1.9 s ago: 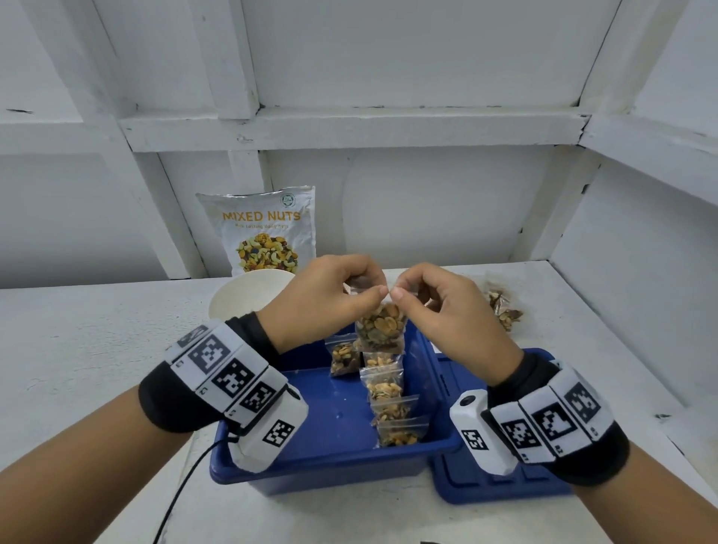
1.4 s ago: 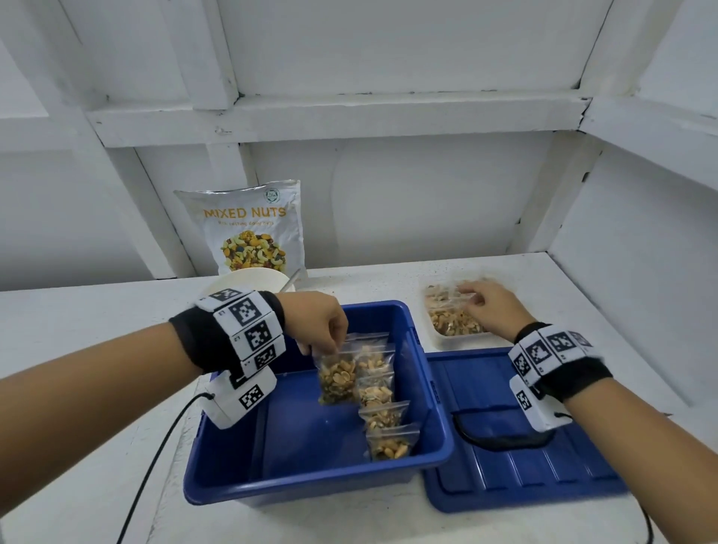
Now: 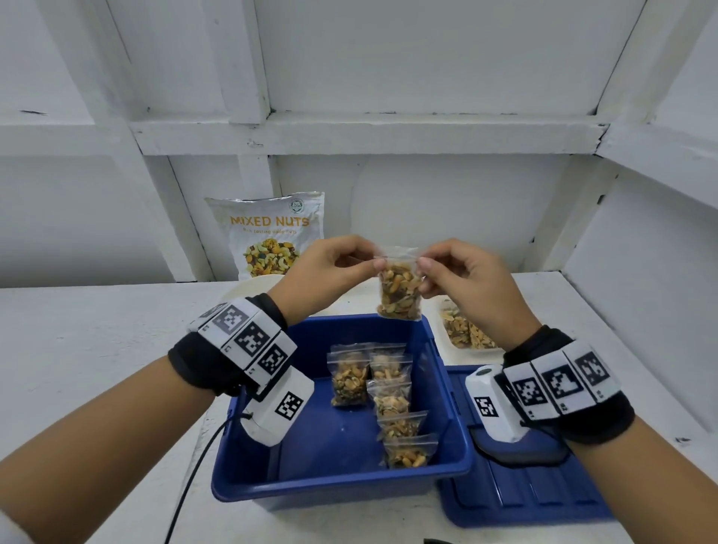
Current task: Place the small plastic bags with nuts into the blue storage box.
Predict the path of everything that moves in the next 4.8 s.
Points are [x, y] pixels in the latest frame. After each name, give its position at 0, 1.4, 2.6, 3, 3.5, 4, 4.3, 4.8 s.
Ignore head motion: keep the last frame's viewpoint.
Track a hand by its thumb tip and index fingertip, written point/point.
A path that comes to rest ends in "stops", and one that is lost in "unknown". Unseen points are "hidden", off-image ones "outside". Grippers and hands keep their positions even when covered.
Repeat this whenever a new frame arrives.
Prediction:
small clear bag of nuts: [399, 286] [372, 302] [386, 329] [355, 385] [357, 403] [358, 403] [353, 407] [353, 407]
small clear bag of nuts: hidden hidden hidden hidden hidden hidden [456, 285] [396, 301]
left hand: [383, 260]/[388, 257] [372, 262]/[375, 265] [398, 294]/[394, 300] [365, 357]/[366, 357] [358, 372]/[355, 372] [351, 375]/[347, 372] [382, 314]/[377, 314] [383, 268]/[386, 271]
right hand: [421, 262]/[414, 262] [397, 271]/[395, 274] [396, 295]/[392, 301] [485, 302]/[478, 300] [493, 323]/[484, 304] [489, 307]/[486, 306] [477, 259]/[474, 258] [424, 269]/[421, 267]

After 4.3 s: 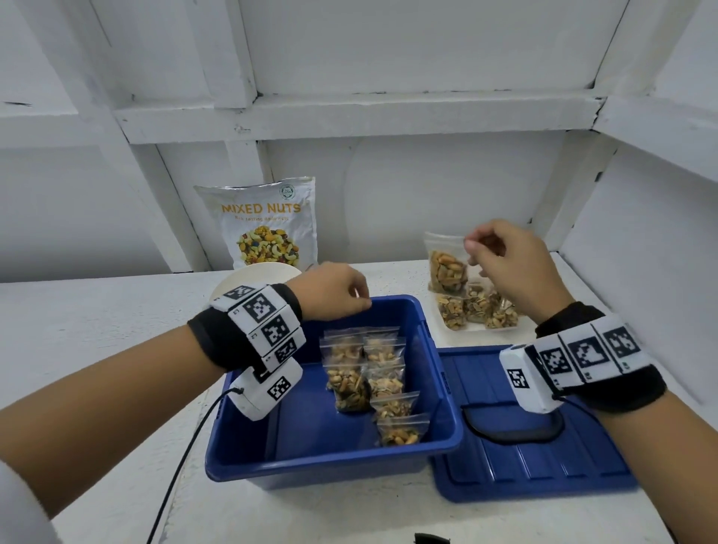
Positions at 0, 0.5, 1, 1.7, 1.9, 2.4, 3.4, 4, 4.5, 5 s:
small clear bag of nuts: [447, 266] [375, 284] [351, 289] [346, 293] [352, 299] [358, 303] [355, 308] [354, 361] [348, 403] [345, 410]
small clear bag of nuts: [501, 315] [501, 315] [501, 315] [501, 315] [501, 315] [501, 315] [501, 315] [501, 315] [503, 314] [481, 289]
left hand: [373, 297]/[369, 298] [370, 250]/[372, 252] [359, 249]/[360, 256] [349, 249]/[352, 251] [357, 257]/[362, 259] [369, 269]/[367, 269] [370, 272]/[371, 276] [365, 337]/[364, 338] [353, 376]/[352, 374] [348, 373]/[345, 374]
right hand: [467, 239]/[463, 238] [411, 250]/[407, 247] [400, 255]/[396, 261] [392, 256]/[390, 263] [392, 257]/[389, 265] [387, 263]/[384, 271] [376, 277]/[371, 276] [483, 280]/[480, 278] [532, 304]/[530, 306] [498, 264]/[496, 268]

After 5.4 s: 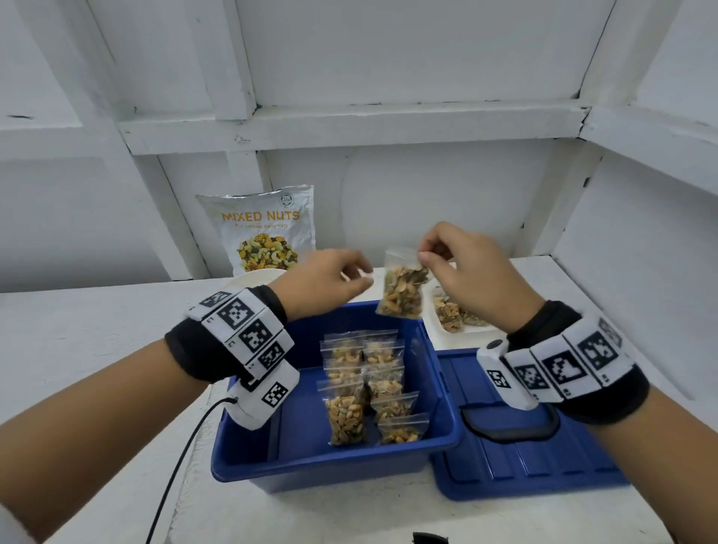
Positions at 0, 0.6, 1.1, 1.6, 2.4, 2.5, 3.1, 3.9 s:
small clear bag of nuts: [402, 287] [361, 307] [368, 305] [363, 305] [366, 322] [366, 322] [350, 417] [345, 431]
left hand: [374, 276]/[374, 272] [351, 268]/[353, 275] [355, 271]/[359, 271] [357, 270]/[357, 270] [367, 285]/[365, 287] [367, 286]/[365, 290] [347, 390]/[348, 394] [366, 378]/[360, 377]
right hand: [421, 249]/[417, 253] [381, 270]/[378, 272] [387, 276]/[385, 281] [380, 275]/[376, 279] [372, 287]/[368, 292] [373, 290]/[371, 294] [463, 276]/[457, 286] [484, 295]/[483, 278]

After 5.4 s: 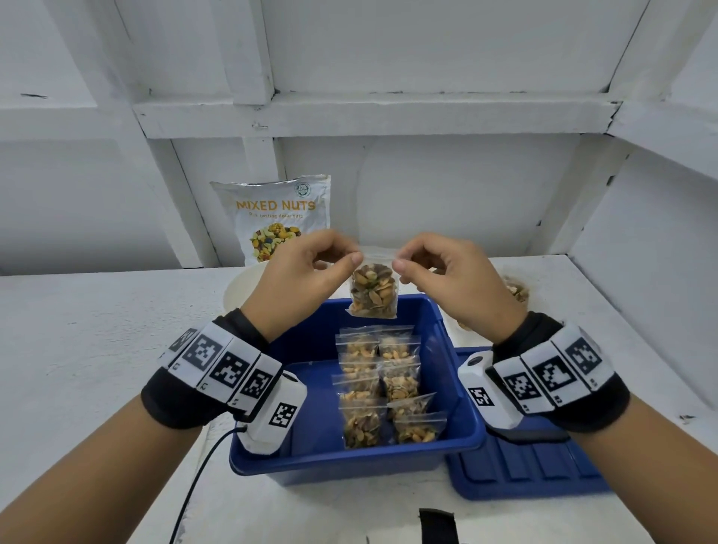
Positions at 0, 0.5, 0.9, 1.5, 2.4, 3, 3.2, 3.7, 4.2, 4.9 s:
small clear bag of nuts: [372, 287] [369, 301] [364, 306] [378, 309] [324, 334] [315, 341] [305, 346] stops
small clear bag of nuts: hidden hidden hidden hidden hidden hidden [460, 277] [384, 276] [352, 291] [352, 292]
left hand: [361, 254]/[361, 256] [369, 266]/[369, 269] [360, 267]/[362, 270] [374, 275]/[373, 277] [321, 319]/[319, 323] [316, 327]/[321, 326] [314, 311]/[319, 303] [364, 243]/[368, 232] [339, 253]/[346, 258] [336, 256]/[341, 260]
right hand: [392, 261]/[394, 266] [386, 272]/[392, 281] [384, 273]/[382, 273] [387, 279]/[382, 282] [472, 281]/[468, 272] [469, 284]/[467, 286] [467, 264]/[464, 265] [398, 243]/[395, 243] [376, 261]/[373, 258] [375, 261]/[371, 265]

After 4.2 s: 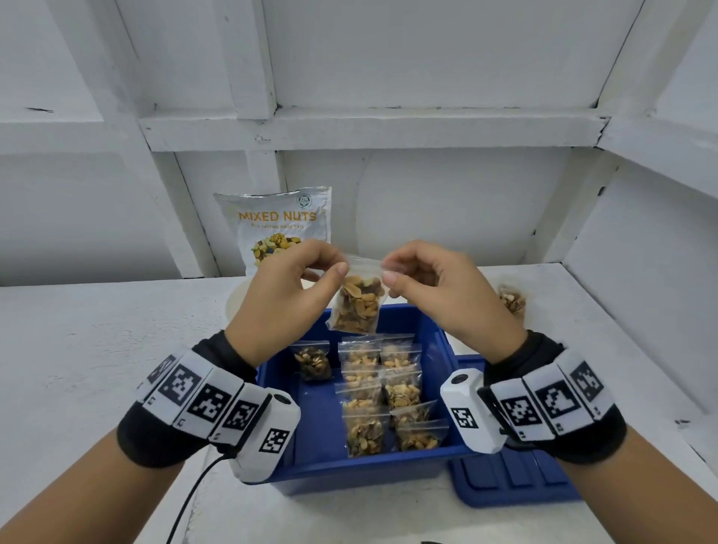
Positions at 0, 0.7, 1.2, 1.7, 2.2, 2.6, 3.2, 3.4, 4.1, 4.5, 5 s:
small clear bag of nuts: [358, 301] [353, 300] [357, 303] [362, 304] [336, 323] [321, 369] [314, 368] [312, 368] [304, 370] stops
small clear bag of nuts: [461, 310] [461, 310] [461, 310] [461, 310] [461, 310] [461, 310] [458, 308] [455, 284] [360, 313] [347, 314] [349, 311]
left hand: [345, 264]/[352, 268] [342, 267]/[347, 270] [351, 269]/[354, 275] [365, 274]/[364, 278] [346, 310]/[338, 313] [323, 358]/[322, 360] [314, 351]/[311, 353] [317, 343]/[316, 341] [352, 275]/[357, 278] stops
right hand: [380, 271]/[377, 268] [380, 271]/[376, 275] [374, 272]/[374, 276] [369, 273]/[368, 279] [424, 253]/[413, 250] [467, 290]/[463, 274] [460, 286]/[459, 289] [458, 267]/[456, 271] [374, 277]/[367, 281] [373, 280]/[366, 280] [374, 282]/[373, 285]

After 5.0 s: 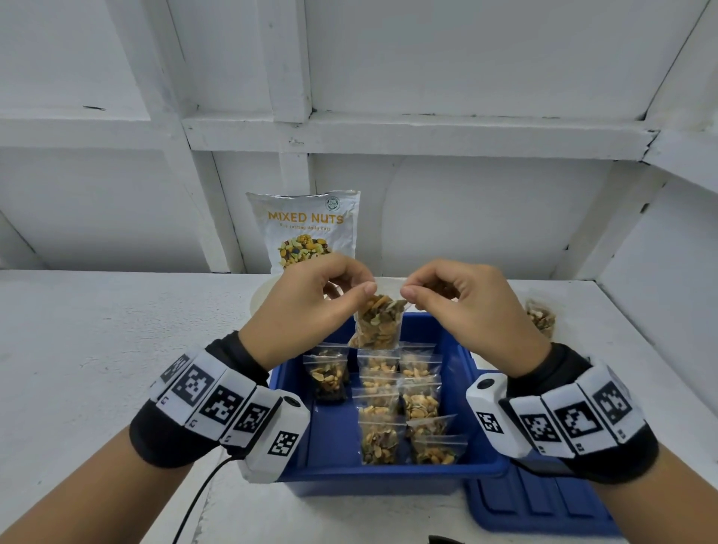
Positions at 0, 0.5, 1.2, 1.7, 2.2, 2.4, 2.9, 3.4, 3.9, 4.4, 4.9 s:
small clear bag of nuts: [379, 320] [382, 318] [384, 323] [337, 351] [333, 395] [333, 398] stops
small clear bag of nuts: [541, 319] [541, 319] [541, 319] [541, 319] [538, 325] [539, 326] [493, 273] [423, 320] hidden hidden hidden
left hand: [375, 283]/[379, 285] [381, 282]/[384, 282] [381, 291]/[380, 296] [343, 336]/[339, 339] [339, 362]/[335, 365] [335, 362]/[329, 364] [343, 282]/[347, 280] [390, 268]/[392, 267] [365, 269]/[374, 266] [369, 275]/[372, 268] [369, 289]/[374, 291]
right hand: [400, 289]/[399, 292] [394, 287]/[393, 292] [389, 292]/[390, 300] [490, 276]/[486, 273] [556, 318]/[553, 312] [554, 318]/[553, 319] [488, 254]/[492, 252] [401, 275]/[401, 269] [416, 281]/[412, 285] [411, 281]/[407, 287] [402, 295]/[395, 294]

